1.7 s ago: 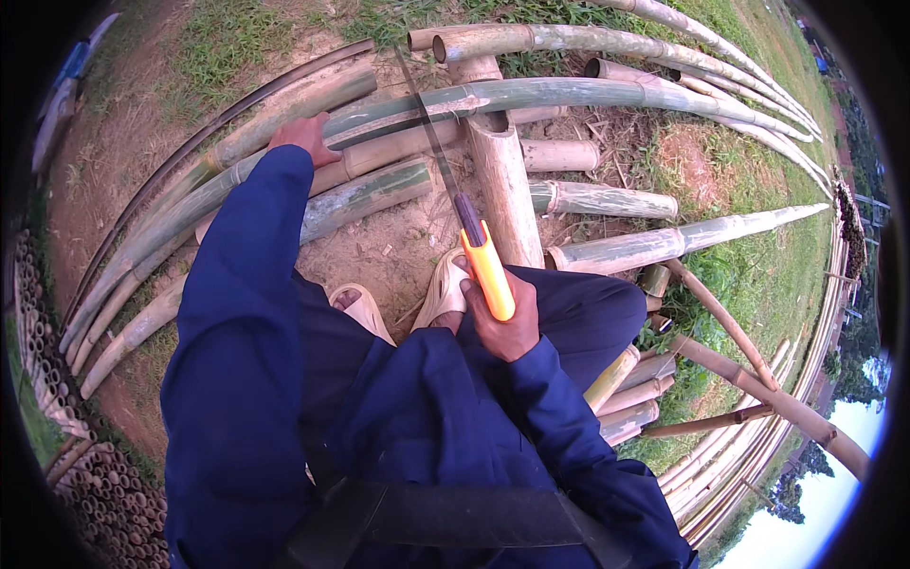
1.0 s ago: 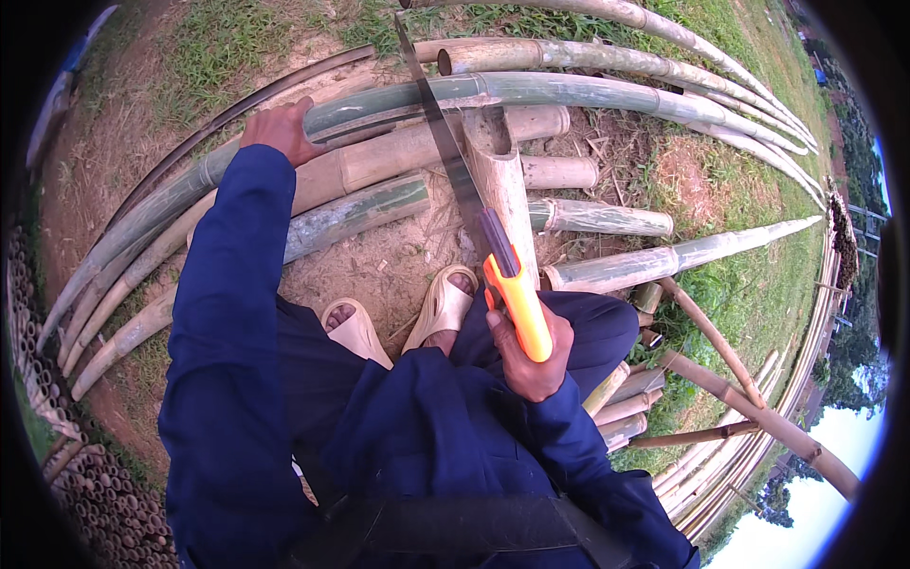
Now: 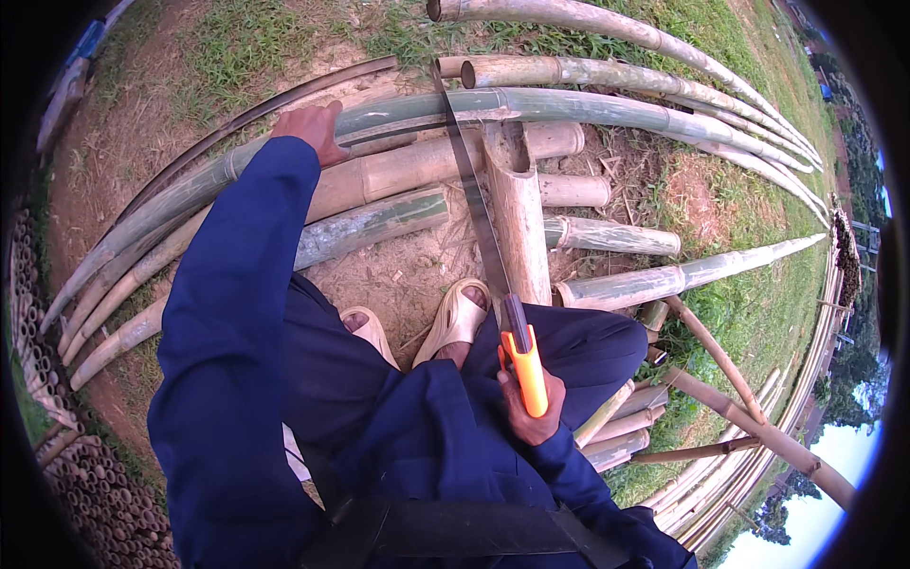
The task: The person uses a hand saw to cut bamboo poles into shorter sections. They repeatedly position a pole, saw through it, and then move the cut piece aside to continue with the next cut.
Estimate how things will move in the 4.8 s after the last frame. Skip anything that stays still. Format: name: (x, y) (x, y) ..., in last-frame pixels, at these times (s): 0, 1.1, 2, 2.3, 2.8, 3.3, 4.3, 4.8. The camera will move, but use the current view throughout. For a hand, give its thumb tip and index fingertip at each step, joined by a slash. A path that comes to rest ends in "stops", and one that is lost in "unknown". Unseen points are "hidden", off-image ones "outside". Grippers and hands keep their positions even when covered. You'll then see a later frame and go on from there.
hand saw with orange handle: (505, 292) (506, 283) (467, 186) (491, 231) (504, 297) (502, 297) (476, 188) (606, 281)
long bamboo pole: (569, 105) (577, 107) (584, 111) (579, 109) (581, 108) (584, 110) (582, 109) (633, 114)
green bamboo section: (192, 188) (197, 184) (198, 189) (204, 188) (202, 190) (199, 193) (201, 188) (207, 155)
left hand: (342, 149)/(329, 117) (344, 149)/(332, 116) (345, 151)/(332, 116) (348, 151)/(335, 118) (343, 149)/(335, 118) (346, 149)/(334, 118) (342, 145)/(331, 115) (331, 135)/(318, 90)
right hand: (500, 361)/(504, 335) (503, 364)/(513, 337) (470, 265)/(478, 257) (485, 304)/(492, 289) (494, 365)/(501, 343) (495, 362)/(503, 341) (476, 264)/(480, 259) (577, 389)/(586, 374)

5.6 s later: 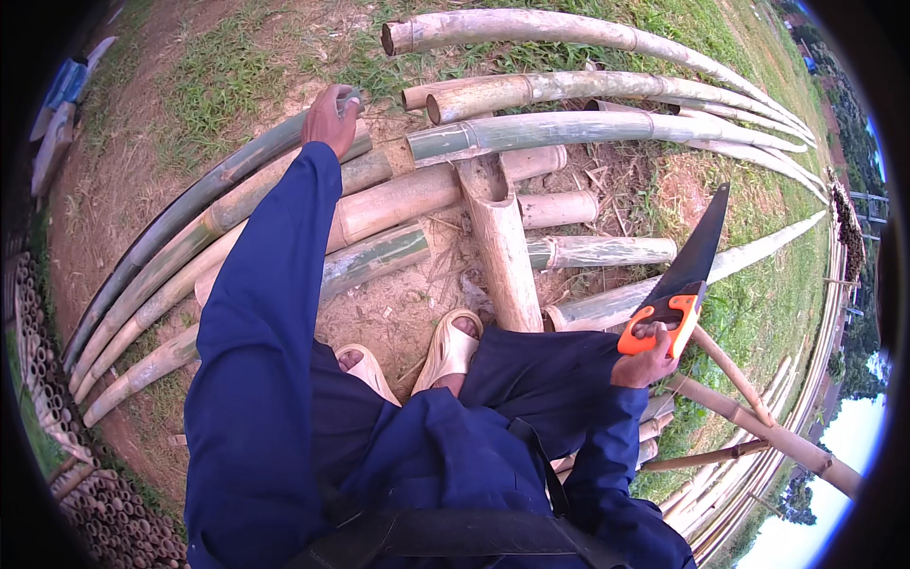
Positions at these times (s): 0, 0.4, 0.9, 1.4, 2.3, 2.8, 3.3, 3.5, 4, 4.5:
hand saw with orange handle: (685, 277) (616, 251) (605, 245) stops
long bamboo pole: (604, 125) (641, 126) (645, 128) (624, 136) (542, 154) (476, 162) (364, 141) (345, 173) (381, 202) (381, 202)
green bamboo section: (206, 188) (174, 218) stops
thin split bamboo strip: (184, 208) (184, 208) (184, 208) (184, 208) (184, 208) (184, 208) (184, 208) (184, 208) (184, 208) (162, 207)
left hand: (358, 103)/(348, 92) (525, 146)/(526, 104) (518, 144)/(524, 111) (384, 190)/(390, 145) (378, 168)/(371, 132) (445, 193)/(437, 159) (299, 207)/(292, 162) (200, 281)/(187, 233) (156, 351)/(151, 341) (257, 134)/(243, 132)
right hand: (663, 319)/(662, 321) (560, 262)/(581, 257) (476, 250)/(525, 226) (471, 248)/(523, 220) (499, 247)/(533, 232) (484, 240)/(540, 225) (495, 235)/(548, 218) (498, 233)/(551, 215) (507, 240)/(552, 222) (504, 246)/(551, 231)

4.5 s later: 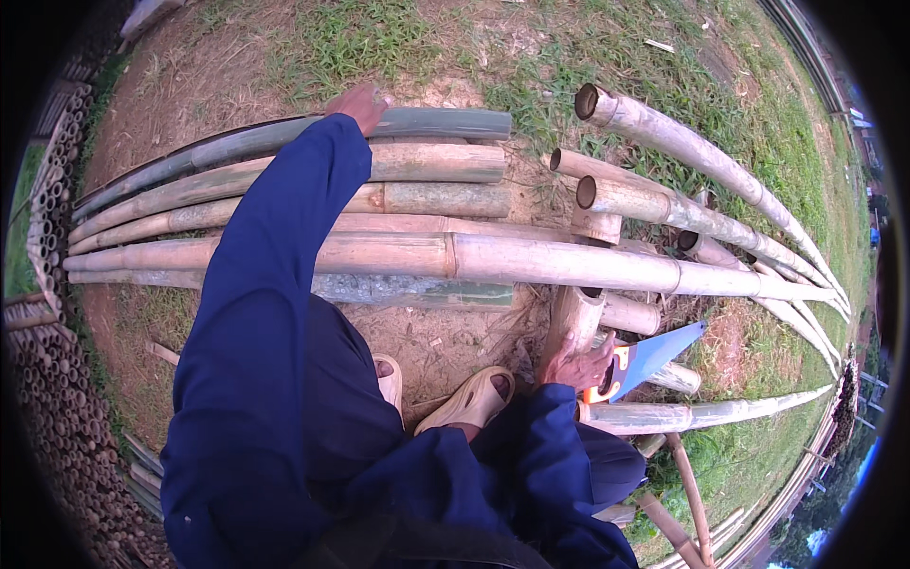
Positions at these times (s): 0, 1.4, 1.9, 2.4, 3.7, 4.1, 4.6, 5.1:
long bamboo pole: (505, 259) (505, 259) (505, 259) (505, 259) (505, 259) (505, 259) (575, 243) (570, 245)
thin split bamboo strip: (263, 125) (258, 185) (244, 207) (233, 224) (260, 235) (276, 237) (284, 227) (276, 227)
left hand: (387, 102)/(371, 91) (354, 200)/(360, 184) (375, 223)/(371, 219) (358, 226)/(362, 214) (414, 251)/(410, 219) (424, 271)/(428, 196) (412, 260)/(415, 214) (395, 258)/(405, 211)
right hand: (571, 331)/(615, 335) (600, 338)/(646, 329) (503, 275)/(527, 252) (486, 259)/(508, 233) (507, 255)/(519, 227) (519, 264)/(540, 233) (580, 363)/(602, 351) (607, 359)/(622, 362)

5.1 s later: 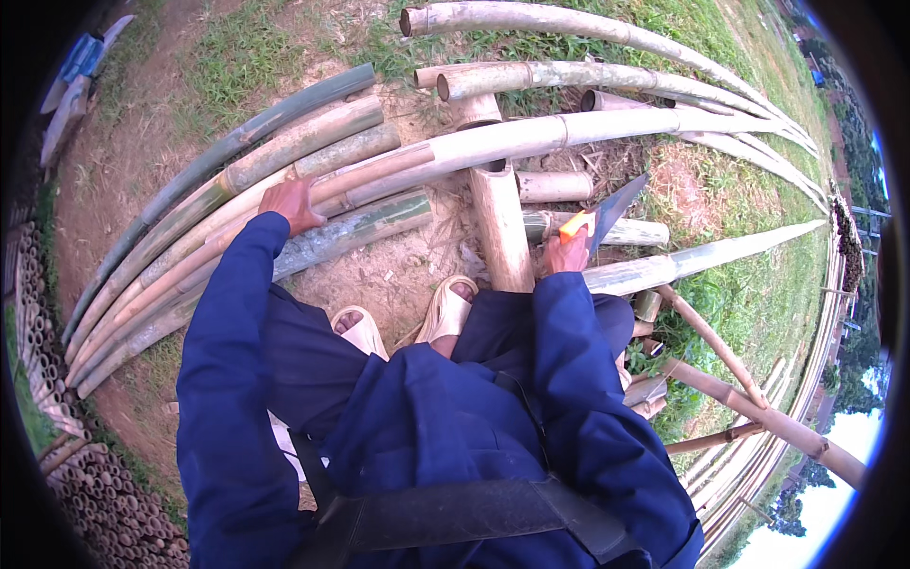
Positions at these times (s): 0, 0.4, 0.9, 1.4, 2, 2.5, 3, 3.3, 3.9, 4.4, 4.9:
hand saw with orange handle: (600, 220) (624, 253) (497, 279) (479, 261) (474, 259) (476, 275) (475, 265) (447, 168) (444, 172) (442, 175) (437, 174)
thin split bamboo strip: (220, 239) (221, 236) (217, 244) (216, 241) (214, 244) (216, 242) (215, 242) (217, 235) (213, 244) (205, 219) (219, 209)
left hand: (320, 218)/(315, 179) (320, 218)/(310, 177) (320, 218)/(309, 179) (318, 218)/(308, 176) (319, 218)/(308, 181) (317, 220)/(308, 182) (317, 219)/(308, 181) (320, 215)/(313, 176) (319, 218)/(311, 175) (313, 158)/(293, 145) (320, 160)/(305, 175)
right hand: (557, 233)/(574, 232) (591, 327)/(596, 319) (508, 360)/(516, 356) (488, 337)/(495, 324) (480, 330)/(483, 308) (478, 340)/(482, 324) (479, 334)/(482, 319) (457, 241)/(462, 246) (458, 228)/(461, 227) (452, 228)/(457, 229) (449, 239)/(454, 239)

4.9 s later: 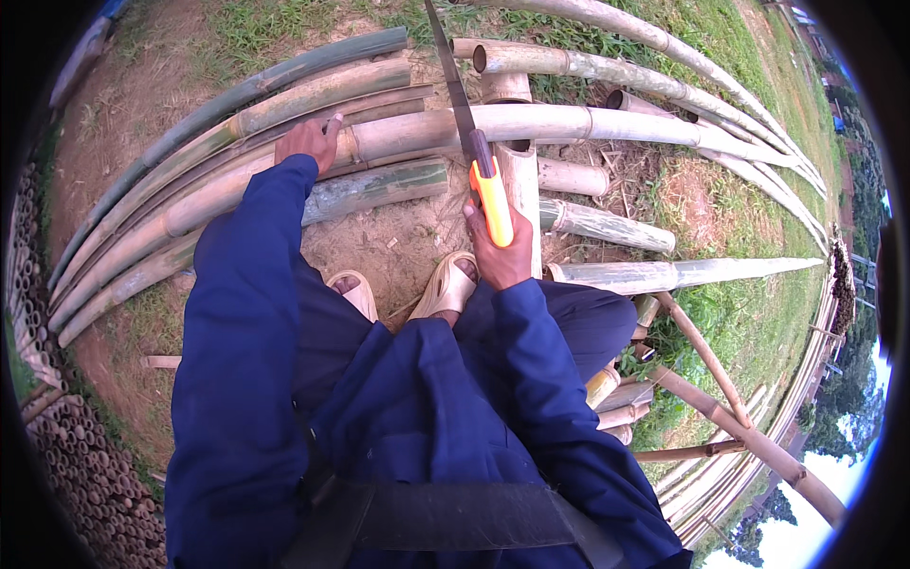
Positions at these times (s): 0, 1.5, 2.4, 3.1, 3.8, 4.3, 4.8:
hand saw with orange handle: (475, 142) (480, 155) (497, 236) (473, 146) (498, 270) (498, 270) (502, 282)
left hand: (341, 118)/(322, 133) (335, 123)/(318, 130) (332, 130)/(311, 144) (330, 129)/(309, 140) stops
right hand: (468, 215)/(472, 216) (482, 233)/(485, 232) (490, 313)/(496, 297) (463, 216)/(469, 221) (496, 349)/(504, 322) (497, 354)/(505, 329) (501, 364)/(508, 342)

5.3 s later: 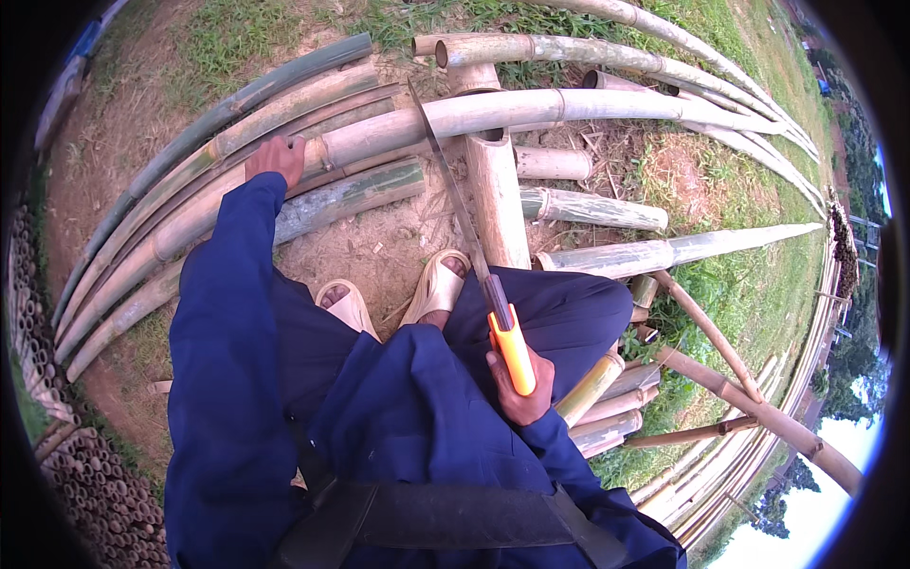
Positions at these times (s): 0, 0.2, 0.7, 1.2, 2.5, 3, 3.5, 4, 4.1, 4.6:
hand saw with orange handle: (485, 273) (460, 175) (463, 236) (444, 154) (457, 174) (461, 190) (459, 187) (470, 228) (467, 230) (439, 132)
right hand: (489, 352)/(496, 327) (457, 247)/(463, 251) (460, 315)/(463, 306) (445, 221)/(454, 234) (458, 244)/(461, 241) (463, 260)/(466, 250) (459, 253)/(462, 249) (468, 301)/(472, 294) (466, 302)/(471, 298) (436, 190)/(445, 197)

